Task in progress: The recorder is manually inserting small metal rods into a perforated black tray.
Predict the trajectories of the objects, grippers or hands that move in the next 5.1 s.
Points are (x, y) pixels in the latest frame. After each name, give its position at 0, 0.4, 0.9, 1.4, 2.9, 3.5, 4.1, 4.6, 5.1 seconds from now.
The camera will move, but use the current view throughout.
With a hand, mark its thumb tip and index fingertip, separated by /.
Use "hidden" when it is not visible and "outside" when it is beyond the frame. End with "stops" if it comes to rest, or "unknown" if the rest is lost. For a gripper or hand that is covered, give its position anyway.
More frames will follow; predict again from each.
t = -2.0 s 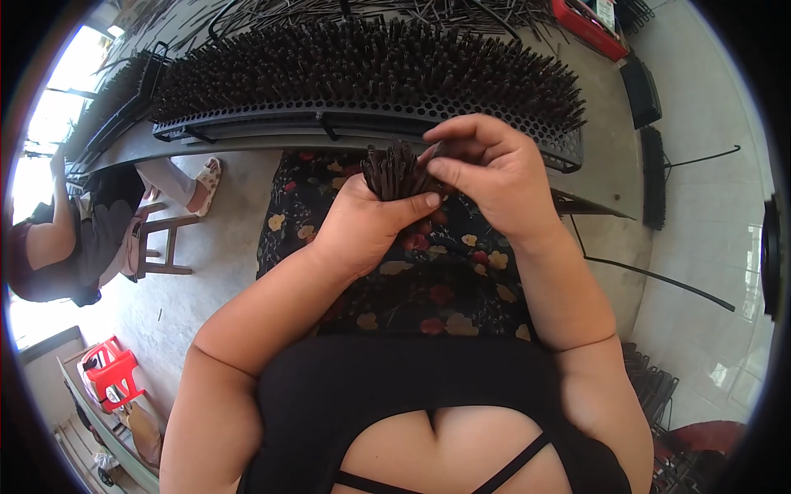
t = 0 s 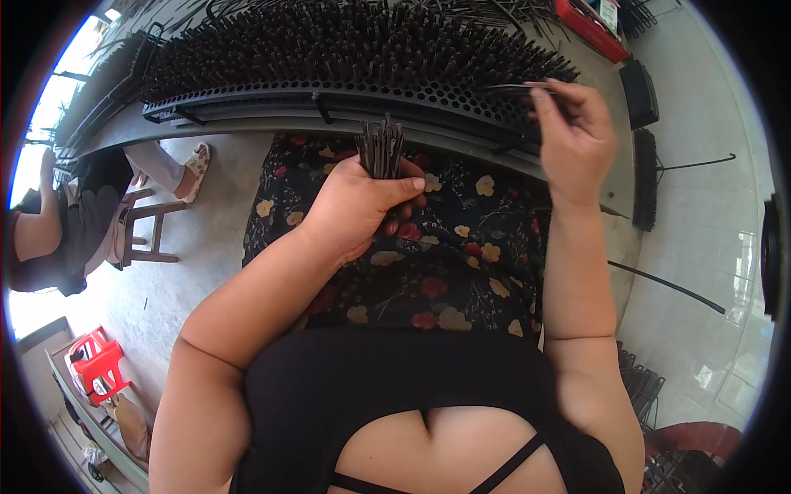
bundle of dark metal rods: (382, 153) (379, 154) (387, 156) (387, 158) (389, 155) (404, 171) (393, 167) (392, 166) hidden
thin dark metal rod: (512, 86) (499, 69) (515, 76) hidden hidden hidden hidden hidden hidden
small bunch of dark metal rods: hidden hidden hidden hidden hidden (449, 169) (567, 100) (555, 95) (557, 97)
left hand: (419, 182)/(417, 178) (418, 185)/(415, 180) (420, 182)/(423, 179) (418, 177)/(430, 169) (420, 172)/(424, 166) (430, 194)/(439, 187) (415, 191)/(418, 190) (415, 191)/(419, 190) unknown
right hand: (536, 91)/(546, 84) (507, 74)/(511, 61) (519, 85)/(520, 70) (438, 169)/(436, 138) (445, 163)/(467, 112) (462, 152)/(457, 136) (603, 103)/(607, 92) (594, 99)/(598, 89) (588, 98)/(593, 85)

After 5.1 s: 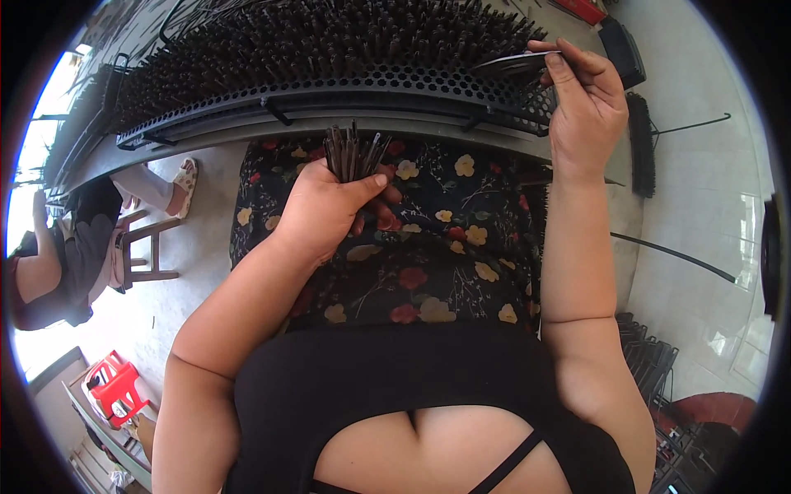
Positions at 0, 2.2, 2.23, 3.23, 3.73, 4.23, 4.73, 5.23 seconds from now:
bundle of dark metal rods: hidden (355, 155) (356, 155) (383, 153) (406, 135) (401, 146) (404, 152) (399, 156)
small bunch of dark metal rods: (519, 59) (501, 63) (501, 63) hidden hidden hidden hidden hidden
thin dark metal rod: hidden hidden hidden hidden (504, 109) (522, 77) hidden hidden
right hand: (554, 55)/(557, 41) (510, 59)/(497, 37) (509, 59)/(496, 38) (502, 57)/(503, 41) (546, 93)/(553, 76) (531, 74)/(533, 60) (514, 72)/(506, 51) (520, 105)/(536, 83)

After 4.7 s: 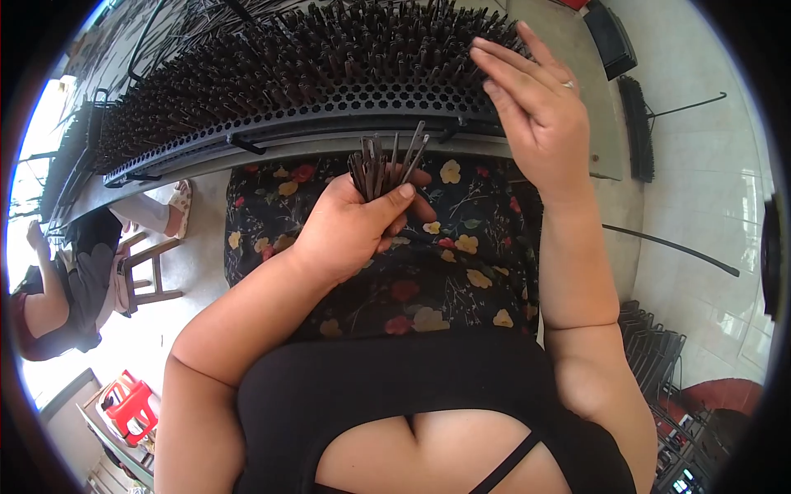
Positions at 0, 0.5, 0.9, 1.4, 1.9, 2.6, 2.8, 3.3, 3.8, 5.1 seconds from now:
bundle of dark metal rods: (382, 170) (375, 177) (383, 178) (378, 180) (382, 181) (383, 181) (374, 180) (321, 172) stops
thin dark metal rod: hidden (479, 131) (542, 73) hidden hidden hidden hidden hidden hidden hidden
left hand: (408, 186)/(425, 183) (410, 191)/(424, 190) (408, 195)/(418, 196) (409, 193)/(424, 192) (409, 200)/(423, 200) (409, 199)/(421, 202) (403, 193)/(418, 194) (347, 182)/(360, 186) (350, 171)/(363, 179) (352, 174)/(365, 179)
right hand: (492, 75)/(481, 53) (500, 112)/(517, 85) (545, 69)/(578, 59) (465, 149)/(474, 122) (521, 86)/(532, 69) (552, 75)/(572, 61) (449, 137)/(458, 104) (351, 52)/(354, 35) (391, 58)/(406, 22) (374, 116)/(373, 80)

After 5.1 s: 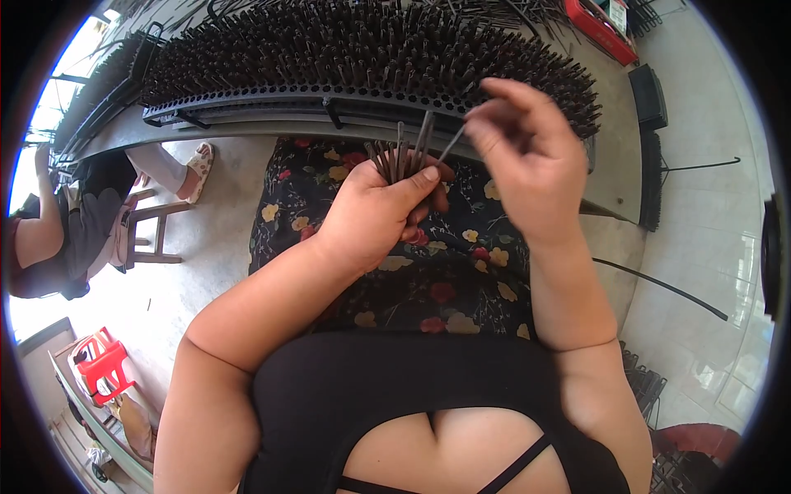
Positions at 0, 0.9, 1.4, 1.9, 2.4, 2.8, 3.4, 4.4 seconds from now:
bundle of dark metal rods: (399, 161) (416, 172) (415, 172) (414, 176) (420, 175) (420, 173) (436, 177) (441, 182)
left hand: (433, 170)/(443, 178) (445, 185)/(461, 192) (446, 184)/(463, 187) (449, 203)/(448, 196) (444, 193)/(448, 195) (443, 192)/(449, 196) (455, 190)/(460, 198) (454, 195)/(467, 200)
right hand: (474, 125)/(483, 93) (538, 75)/(556, 69) (505, 104)/(509, 92) (563, 98)/(581, 84) (533, 103)/(546, 92) (542, 93)/(552, 80) (505, 136)/(509, 116) (497, 155)/(497, 133)

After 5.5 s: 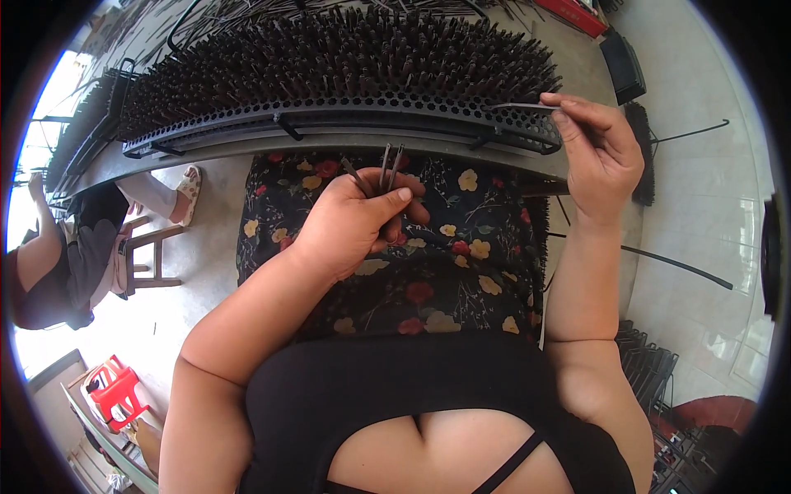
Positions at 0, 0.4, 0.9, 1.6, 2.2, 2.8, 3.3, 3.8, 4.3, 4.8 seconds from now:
bundle of dark metal rods: (382, 175) (383, 174) (379, 171) (379, 166) (385, 170) (398, 171) stops
small bunch of dark metal rods: (525, 106) (533, 97) (510, 105) (524, 104) (494, 86) hidden hidden hidden hidden hidden
left hand: (403, 191)/(417, 189) (401, 187)/(416, 188) (400, 187)/(415, 186) (405, 188)/(414, 184) (403, 190)/(410, 187) (407, 186)/(421, 187) (406, 190)/(414, 189) (408, 194)/(412, 189) (417, 206)/(410, 190) (412, 197)/(409, 191)
right hand: (559, 109)/(565, 101) (577, 87)/(581, 82) (537, 116)/(541, 117) (560, 105)/(565, 96) (517, 77)/(513, 67) (510, 74)/(500, 58) (511, 73)/(500, 53) (504, 91)/(502, 75) (490, 100)/(487, 77) (501, 75)/(503, 59)

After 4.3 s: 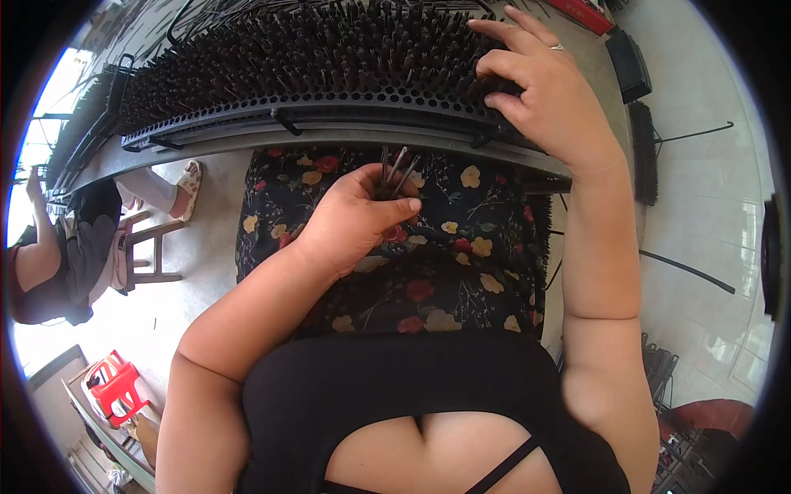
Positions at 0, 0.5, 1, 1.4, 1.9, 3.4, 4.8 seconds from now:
bundle of dark metal rods: (394, 175) (395, 171) (405, 169) (424, 191) (424, 183) hidden hidden
left hand: (418, 203)/(411, 187) (413, 194)/(410, 187) (414, 185)/(432, 186) (426, 211)/(445, 212) (431, 208)/(454, 211) (426, 222)/(428, 184) (285, 223)/(255, 181)
right hand: (493, 95)/(490, 72) (505, 70)/(507, 54) (466, 157)/(468, 120) (571, 90)/(593, 83) (478, 154)/(481, 129) (569, 89)/(592, 76) (472, 8)/outside

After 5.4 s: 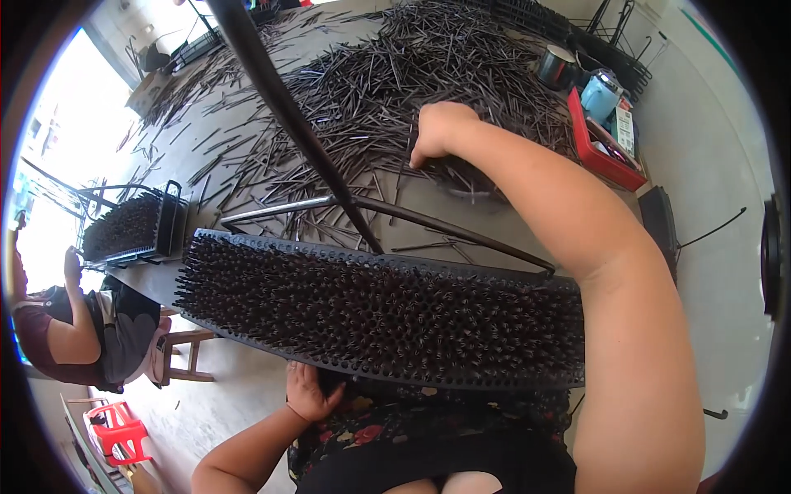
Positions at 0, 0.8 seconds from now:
right hand: (420, 166)/(433, 130) (448, 150)/(434, 134)

